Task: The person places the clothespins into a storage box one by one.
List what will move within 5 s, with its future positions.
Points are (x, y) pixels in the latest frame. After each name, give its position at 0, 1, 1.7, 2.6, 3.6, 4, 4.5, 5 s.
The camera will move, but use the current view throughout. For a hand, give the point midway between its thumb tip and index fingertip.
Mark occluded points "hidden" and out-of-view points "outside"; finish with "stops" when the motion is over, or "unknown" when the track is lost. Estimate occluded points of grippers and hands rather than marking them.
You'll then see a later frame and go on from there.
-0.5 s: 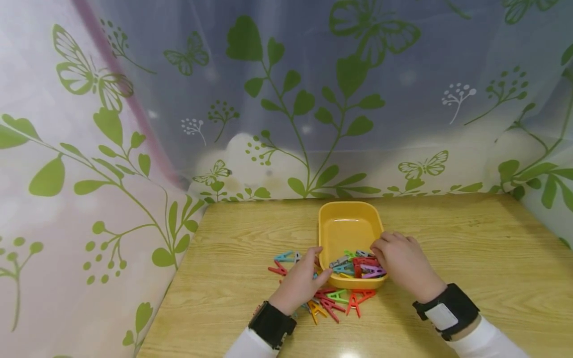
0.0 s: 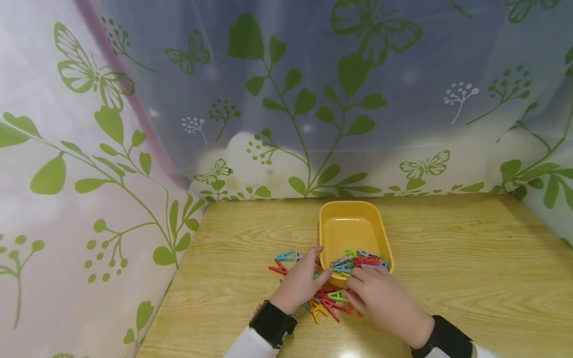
dark red clothespin: (331, 308) (328, 305) (329, 305) (331, 304) (353, 254) (359, 255) (358, 256) (344, 239)
right hand: (343, 288) (337, 312) (336, 310) (341, 303) (359, 259) (366, 258) stops

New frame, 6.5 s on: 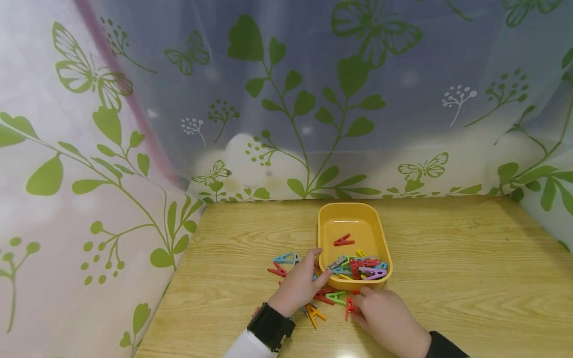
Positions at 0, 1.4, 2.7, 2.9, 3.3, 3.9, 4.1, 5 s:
orange-red clothespin: (350, 307) (359, 270) (369, 259) stops
right hand: (353, 310) (366, 271) (376, 261) (376, 261) (375, 261) (375, 272) (367, 281) (356, 303)

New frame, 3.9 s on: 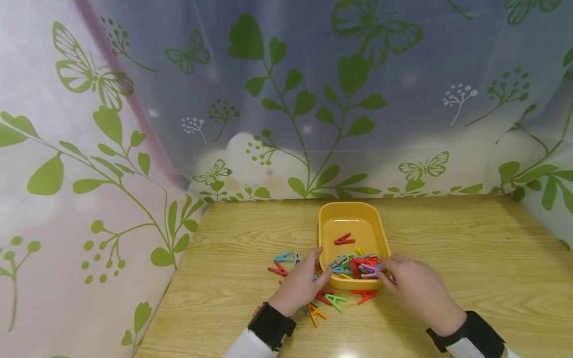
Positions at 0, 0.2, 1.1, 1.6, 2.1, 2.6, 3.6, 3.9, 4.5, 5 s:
red clothespin: (364, 295) (364, 295) (356, 293) (356, 290) (355, 287) (355, 284) (351, 271) stops
right hand: (375, 271) (368, 281) (357, 302) (359, 302) (352, 305) (348, 283) (368, 255) (369, 254) (374, 258) (365, 260)

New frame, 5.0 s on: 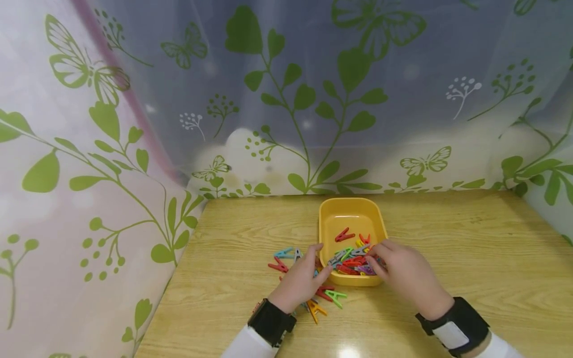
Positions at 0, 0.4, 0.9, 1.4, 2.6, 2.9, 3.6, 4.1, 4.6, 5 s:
light green clothespin: (335, 296) (335, 296) (335, 296) (334, 296) (336, 297) (336, 299) (366, 242) (371, 245) stops
right hand: (366, 257) (343, 280) (339, 300) (341, 300) (343, 299) (345, 297) (370, 247) (377, 249) stops

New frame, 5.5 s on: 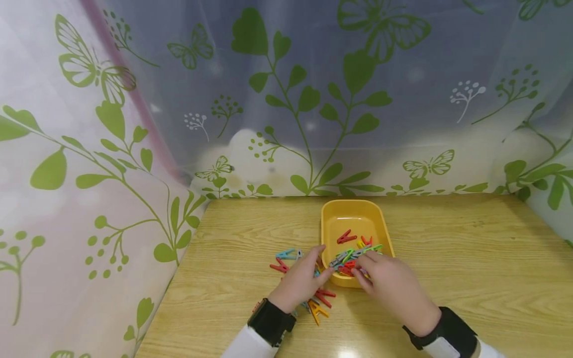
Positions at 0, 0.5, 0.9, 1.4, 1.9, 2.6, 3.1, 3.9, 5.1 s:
yellow-orange clothespin: (317, 311) (317, 311) (317, 311) (314, 310) (318, 314) (353, 256) (367, 249) (368, 259) (365, 260)
right hand: (352, 267) (327, 308) (322, 307) (322, 304) (325, 302) (359, 256) (376, 252) (377, 255) (328, 299)

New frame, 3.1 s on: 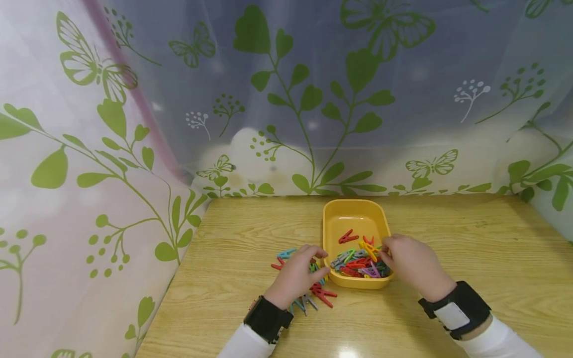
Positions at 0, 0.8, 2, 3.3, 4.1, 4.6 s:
dark red clothespin: (324, 294) (324, 294) (322, 293) (336, 283) (364, 251) (367, 252)
right hand: (378, 252) (379, 255) (329, 299) (342, 282) (370, 254) (374, 255)

